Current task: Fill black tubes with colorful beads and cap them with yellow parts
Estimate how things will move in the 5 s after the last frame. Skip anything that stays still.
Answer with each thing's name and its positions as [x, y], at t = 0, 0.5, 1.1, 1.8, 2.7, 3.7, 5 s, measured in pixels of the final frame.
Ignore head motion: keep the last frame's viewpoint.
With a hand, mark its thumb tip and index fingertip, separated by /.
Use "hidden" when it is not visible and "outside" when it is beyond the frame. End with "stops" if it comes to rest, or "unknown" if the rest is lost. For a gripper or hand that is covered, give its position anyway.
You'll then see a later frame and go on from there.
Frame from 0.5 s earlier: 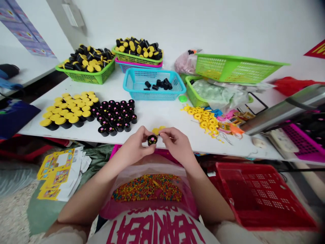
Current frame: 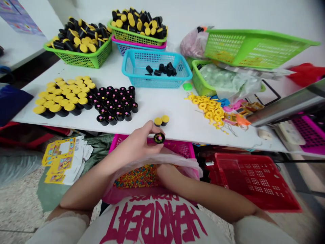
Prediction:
black tube: [159, 138] [154, 145] [156, 141] [155, 150] [157, 156] [164, 165] [159, 127]
yellow flip cap: hidden hidden [157, 148] [158, 145] [156, 149] [165, 163] [159, 122]
left hand: [161, 144]/[160, 136] [157, 152]/[151, 143] [154, 146]/[155, 137] [142, 140]/[151, 132] [155, 139]/[154, 135] [160, 165]/[166, 156] [130, 119]/[126, 112]

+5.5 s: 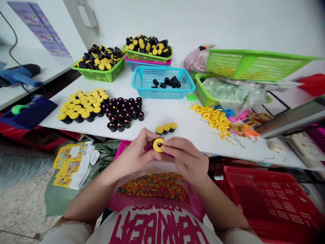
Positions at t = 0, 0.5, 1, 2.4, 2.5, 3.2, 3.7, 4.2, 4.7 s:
black tube: [157, 146] [156, 160] [161, 163] [158, 135] stops
yellow flip cap: [158, 144] [159, 155] [161, 155] [158, 131] stops
black tube: hidden hidden hidden hidden hidden [145, 125] [159, 152] [156, 158] [160, 164]
yellow flip cap: hidden hidden hidden hidden [212, 115] [186, 138] [162, 153] [158, 151] [162, 156]
left hand: [161, 158]/[158, 142] [153, 144]/[154, 139] [159, 143]/[158, 142] [158, 132]/[152, 115] [155, 128]/[151, 113] [149, 129]/[146, 123] [161, 160]/[158, 146] [150, 142]/[152, 136] unknown
right hand: [173, 153]/[161, 148] [162, 162]/[156, 151] [166, 162]/[159, 150] [207, 117]/[208, 115] [209, 117]/[209, 114] [189, 133]/[184, 123] [165, 149]/[163, 147] [158, 161]/[157, 148] [166, 168]/[164, 154]

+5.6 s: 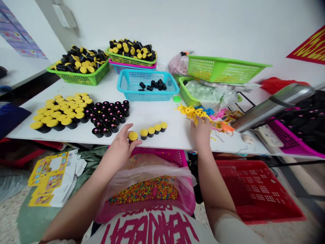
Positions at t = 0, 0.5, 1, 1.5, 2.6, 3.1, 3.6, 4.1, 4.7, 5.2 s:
black tube: [133, 140] [140, 138] stops
yellow flip cap: [133, 136] [140, 134] stops
black tube: hidden [96, 133] [95, 133] [138, 151] [144, 162] [139, 158] [132, 138] stops
yellow flip cap: hidden [202, 118] [174, 135] [144, 151] [146, 162] [140, 159] [132, 133] stops
black tube: hidden hidden hidden hidden hidden hidden hidden [106, 131] [146, 150] [144, 157]
yellow flip cap: hidden hidden hidden hidden hidden hidden hidden [212, 119] [152, 147] [145, 151]
left hand: [139, 140]/[132, 126] [137, 134]/[130, 122] [102, 135]/[86, 124] [148, 159]/[145, 148] [143, 167]/[144, 152] [133, 159]/[133, 144] [134, 139]/[126, 122] [112, 132]/[104, 125] [151, 160]/[148, 143] [140, 145]/[140, 138]
right hand: [191, 122]/[193, 118] [201, 119]/[199, 117] [174, 136]/[171, 130] [146, 147]/[142, 142] [151, 163]/[147, 147] [145, 160]/[142, 146] [203, 125]/[205, 125] [212, 122]/[211, 114] [152, 146]/[149, 142] [144, 171]/[142, 149]

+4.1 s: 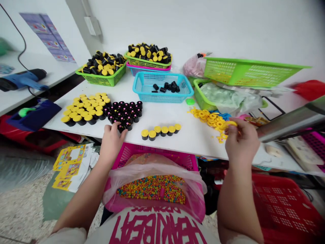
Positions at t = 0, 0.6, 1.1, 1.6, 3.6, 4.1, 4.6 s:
black tube: [120, 129] [158, 150] [155, 157] [156, 159] [154, 153] [149, 143] [146, 136]
yellow flip cap: [229, 125] [164, 148] [157, 151] [153, 152] [156, 152] [150, 140] [146, 132]
left hand: [126, 130]/[119, 123] [162, 160]/[160, 143] [153, 145]/[152, 139] [152, 145]/[158, 139] [158, 160]/[162, 150] unknown
right hand: [230, 127]/[229, 119] [165, 146]/[162, 142] [156, 170]/[155, 149] [164, 162]/[152, 149] [159, 155]/[150, 146] [227, 137]/[219, 135] unknown

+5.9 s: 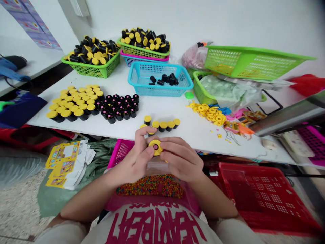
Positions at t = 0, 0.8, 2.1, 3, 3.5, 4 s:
black tube: [154, 148] [154, 154] [145, 131] stops
yellow flip cap: [155, 147] [155, 147] [145, 127] stops
black tube: hidden hidden hidden [138, 112] [152, 138] [152, 152]
yellow flip cap: hidden hidden [199, 110] [191, 113] [156, 139] [151, 143]
left hand: [150, 147]/[154, 133] [149, 140]/[154, 129] [148, 131]/[144, 113] [144, 116]/[137, 111] [153, 140]/[155, 139] [154, 136]/[154, 137]
right hand: [165, 159]/[157, 161] [159, 156]/[156, 146] [201, 112]/[197, 110] [186, 121]/[195, 108] [169, 142]/[155, 139] [156, 152]/[151, 142]

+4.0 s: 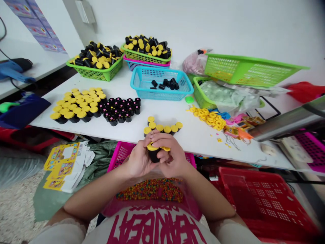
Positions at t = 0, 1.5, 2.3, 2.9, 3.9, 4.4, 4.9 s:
black tube: [154, 155] [147, 138] [158, 131] stops
yellow flip cap: [153, 146] [147, 133] [159, 127] stops
black tube: hidden hidden hidden [137, 119] [159, 145] [157, 154] [162, 161]
yellow flip cap: hidden hidden hidden [193, 109] [162, 144] [157, 144] [163, 154]
left hand: [156, 139]/[156, 140] [149, 138]/[145, 121] [133, 114]/[126, 107] [140, 122]/[137, 118] [162, 150]/[165, 152] [150, 135]/[161, 128] [155, 150]/[158, 139]
right hand: [157, 155]/[154, 146] [162, 142]/[165, 121] [190, 112]/[187, 115] [204, 102]/[202, 104] [166, 137]/[171, 141] [155, 165]/[159, 142] [173, 159]/[165, 150]

